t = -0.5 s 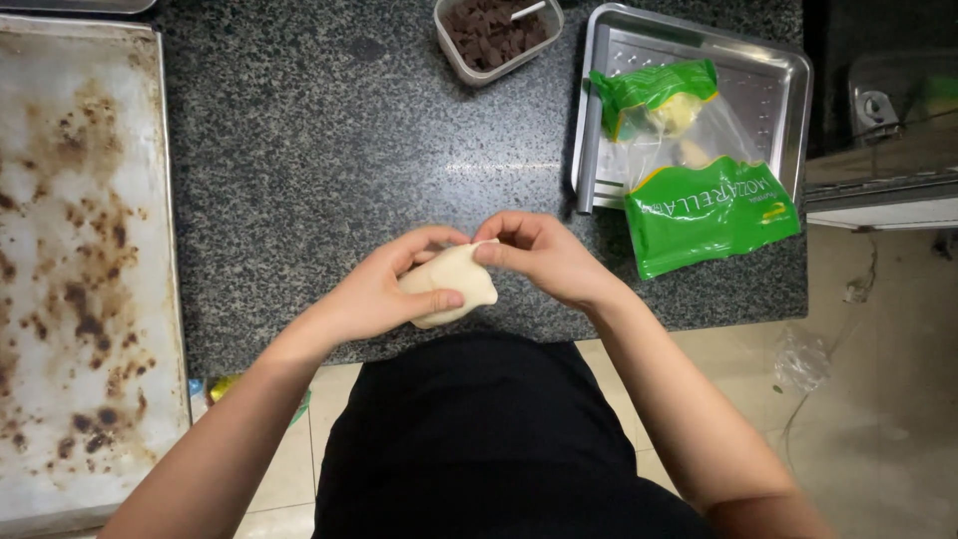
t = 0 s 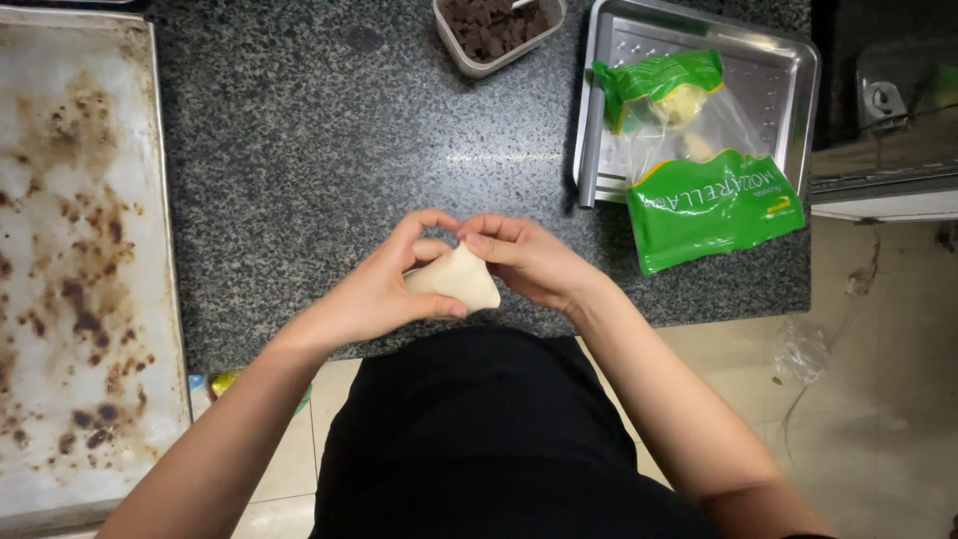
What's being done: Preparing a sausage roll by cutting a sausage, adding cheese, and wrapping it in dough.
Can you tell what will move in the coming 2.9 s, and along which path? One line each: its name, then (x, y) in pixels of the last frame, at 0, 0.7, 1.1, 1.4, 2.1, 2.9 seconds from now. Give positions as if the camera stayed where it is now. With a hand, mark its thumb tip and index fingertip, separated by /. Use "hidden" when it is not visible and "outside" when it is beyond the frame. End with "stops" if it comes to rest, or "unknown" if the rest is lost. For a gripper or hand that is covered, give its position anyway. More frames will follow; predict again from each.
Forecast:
pale dough roll: (454, 280) (445, 271) (435, 253) (387, 204) (392, 233) (406, 230)
left hand: (462, 320)/(454, 227) (456, 309)/(444, 206) (465, 288)/(444, 226) (409, 228)/(411, 182) (390, 275)/(362, 218) (380, 259)/(364, 222)
right hand: (467, 237)/(459, 234) (456, 227)/(430, 250) (457, 232)/(443, 263) (486, 227)/(472, 229) (392, 264)/(423, 207) (436, 237)/(446, 206)

